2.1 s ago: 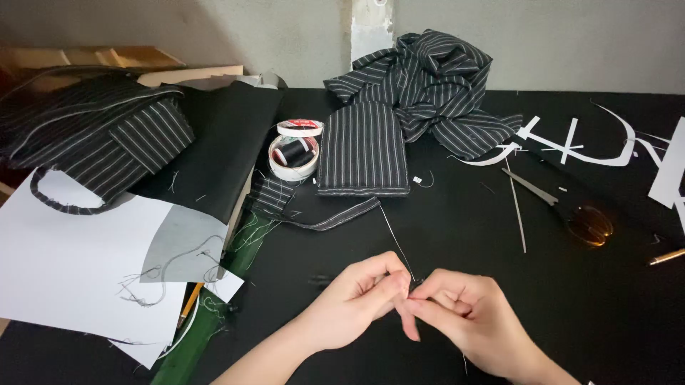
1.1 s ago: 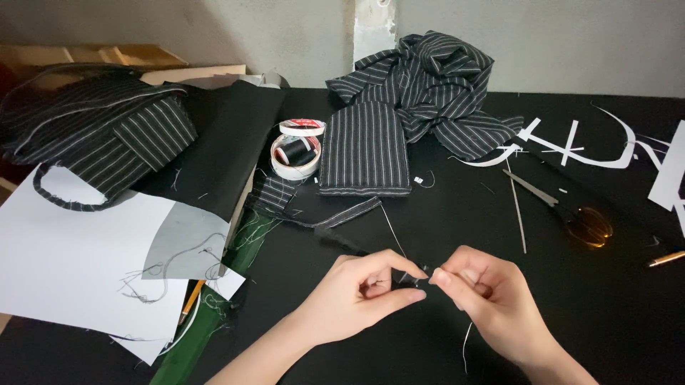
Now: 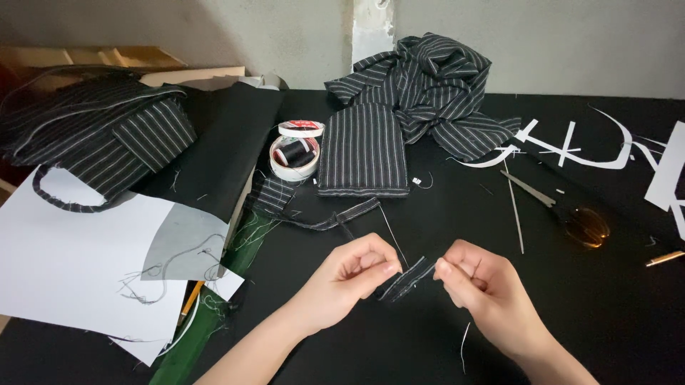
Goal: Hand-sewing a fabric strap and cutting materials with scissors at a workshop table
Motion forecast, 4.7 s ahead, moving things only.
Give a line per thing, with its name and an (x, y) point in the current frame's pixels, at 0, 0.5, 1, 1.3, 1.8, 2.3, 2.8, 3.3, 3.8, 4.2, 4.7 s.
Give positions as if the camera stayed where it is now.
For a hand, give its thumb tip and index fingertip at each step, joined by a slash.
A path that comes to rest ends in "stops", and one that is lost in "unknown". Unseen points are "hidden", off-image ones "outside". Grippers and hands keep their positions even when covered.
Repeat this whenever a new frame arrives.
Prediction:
short dark pinstriped fabric strap: (405, 282) (404, 278) (415, 292) (455, 277) (503, 210) (476, 166) (460, 242) (389, 244) (408, 253) (435, 266) (401, 245)
sewing needle with black thread: hidden hidden hidden hidden hidden hidden (416, 163) (441, 179) (431, 170) (435, 176) (429, 179)
left hand: (394, 265)/(395, 276) (394, 272)/(398, 268) (357, 240)/(369, 223) (382, 238)/(383, 208) (419, 187)/(411, 168) (407, 160)/(411, 171) (411, 159)/(413, 179) (435, 177)/(437, 190) (425, 153)/(427, 176) (428, 153)/(419, 172) (440, 190)/(421, 172)
right hand: (439, 263)/(440, 286) (425, 269)/(415, 251) (418, 280)/(437, 297) (454, 253)/(472, 271) (514, 174)/(530, 196) (489, 184)/(514, 204) (447, 225)/(452, 237) (447, 224)/(432, 214) (454, 204)/(452, 218) (453, 198)/(450, 208) (450, 196)/(449, 209)

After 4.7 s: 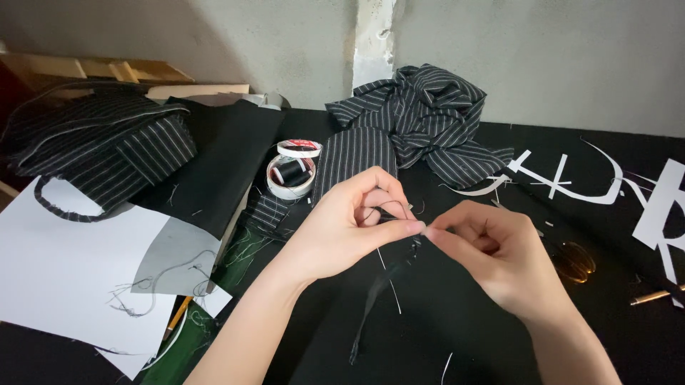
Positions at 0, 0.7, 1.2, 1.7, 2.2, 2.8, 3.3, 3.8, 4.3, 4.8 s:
short dark pinstriped fabric strap: (381, 280) (378, 281) (385, 286) (407, 308) (387, 296) (373, 321) (420, 324) (397, 308) (379, 322) (417, 311)
sewing needle with black thread: (411, 217) (410, 217) (414, 219) (422, 225) (433, 231) (444, 251) (443, 254) (444, 260) (449, 249) (461, 250)
left hand: (419, 230)/(402, 211) (421, 229)/(408, 213) (426, 234)/(411, 214) (429, 236)/(414, 218) (429, 233)/(420, 211) (434, 258)/(427, 210) (433, 263)/(422, 206) (440, 268)/(427, 212) (439, 255)/(430, 213) (445, 251)/(429, 227)
right hand: (431, 233)/(431, 246) (425, 242)/(417, 240) (432, 249)/(425, 248) (437, 256)/(430, 259) (450, 253)/(445, 261) (452, 269)/(460, 279) (457, 269)/(461, 277) (485, 270)/(468, 248) (503, 252)/(513, 262) (472, 264)/(474, 296)

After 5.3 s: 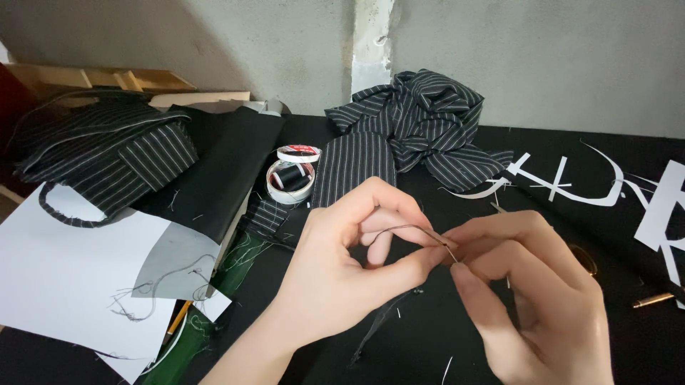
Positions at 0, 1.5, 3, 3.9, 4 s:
short dark pinstriped fabric strap: (385, 310) (381, 320) (440, 304) (452, 306) (452, 306)
sewing needle with black thread: (451, 253) (455, 254) (461, 294) (461, 267) (461, 269)
left hand: (440, 252)/(423, 230) (446, 257)/(436, 243) (440, 269)/(436, 267) (439, 266)/(440, 261) (437, 264)/(438, 261)
right hand: (458, 267)/(459, 292) (462, 265)/(462, 294) (486, 259)/(507, 302) (472, 281)/(508, 324) (473, 281)/(506, 323)

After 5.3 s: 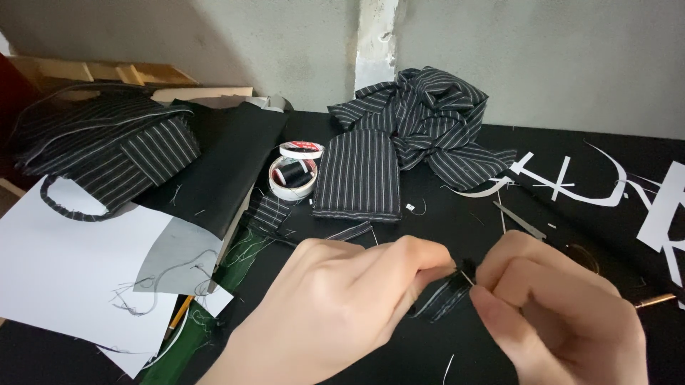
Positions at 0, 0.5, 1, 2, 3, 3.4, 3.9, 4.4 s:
short dark pinstriped fabric strap: (443, 296) (444, 298) (443, 297) (465, 312) (458, 310) stops
left hand: (432, 263)/(428, 267) (426, 269)/(434, 269) (438, 284)/(440, 273) (454, 279)/(463, 278) (454, 272)/(458, 272) stops
right hand: (471, 288)/(507, 340) (474, 287)/(512, 345) (483, 287)/(521, 342) (480, 292)/(520, 345) (477, 277)/(497, 341) (474, 279)/(489, 348) (475, 285)/(500, 350) (473, 283)/(488, 345)

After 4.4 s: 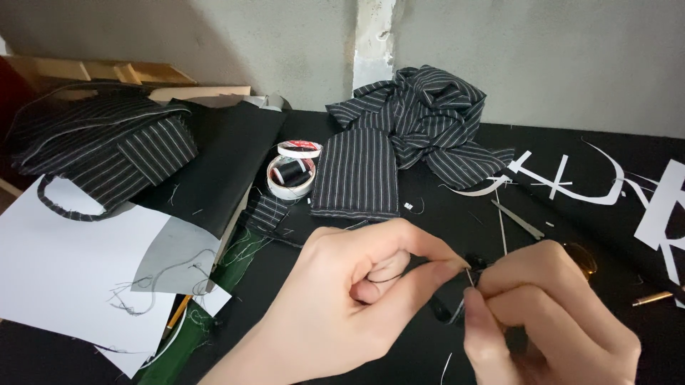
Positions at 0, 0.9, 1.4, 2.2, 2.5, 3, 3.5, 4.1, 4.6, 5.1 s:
short dark pinstriped fabric strap: (451, 306) (456, 309) (445, 310) (431, 330) (424, 334) (421, 346) (430, 348) (442, 351) hidden hidden
sewing needle with black thread: (470, 278) (479, 265) (467, 253) (474, 251) (467, 253) (467, 264) (464, 270) (466, 280) (469, 279) (461, 281)
left hand: (454, 269)/(455, 272) (461, 276)/(461, 276) (442, 266)/(449, 267) (457, 282)/(460, 267) (468, 287)/(469, 277) (463, 291)/(469, 280) (466, 289)/(457, 286) (481, 304)/(466, 303) (471, 305)/(460, 301) (467, 306)/(456, 304)
right hand: (469, 281)/(485, 343) (482, 269)/(487, 326) (485, 264)/(489, 313) (495, 259)/(499, 324) (486, 258)/(494, 321) (490, 252)/(497, 322) (489, 258)/(499, 328) (490, 258)/(513, 335) (496, 255)/(507, 333) (494, 257)/(503, 332)

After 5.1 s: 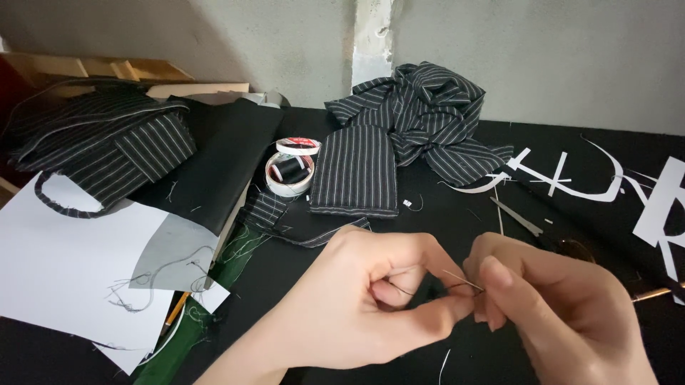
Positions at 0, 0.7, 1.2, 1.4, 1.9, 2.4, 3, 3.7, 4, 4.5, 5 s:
short dark pinstriped fabric strap: hidden (406, 335) (380, 345) (386, 328) (389, 319) (386, 308) (390, 308) (392, 325) (393, 330) (388, 332) (386, 333)
sewing needle with black thread: (461, 279) (424, 272) (402, 277) (401, 290) (397, 310) hidden hidden hidden hidden hidden hidden
left hand: (468, 305)/(456, 302) (395, 321)/(393, 292) (397, 308)/(393, 300) (392, 312)/(388, 304) (384, 307)/(381, 307) (387, 310)/(387, 313) (385, 311)/(384, 314) (385, 310)/(387, 308) (384, 312)/(387, 314) (379, 303)/(368, 324) (377, 301)/(371, 314)
right hand: (495, 254)/(504, 331) (439, 286)/(451, 321) (413, 303)/(405, 321) (410, 309)/(403, 322) (402, 316)/(401, 332) (403, 314)/(400, 330) (404, 314)/(395, 324) (400, 312)/(399, 320) (399, 313)/(396, 327) (394, 316)/(394, 327) (394, 317)/(398, 330)

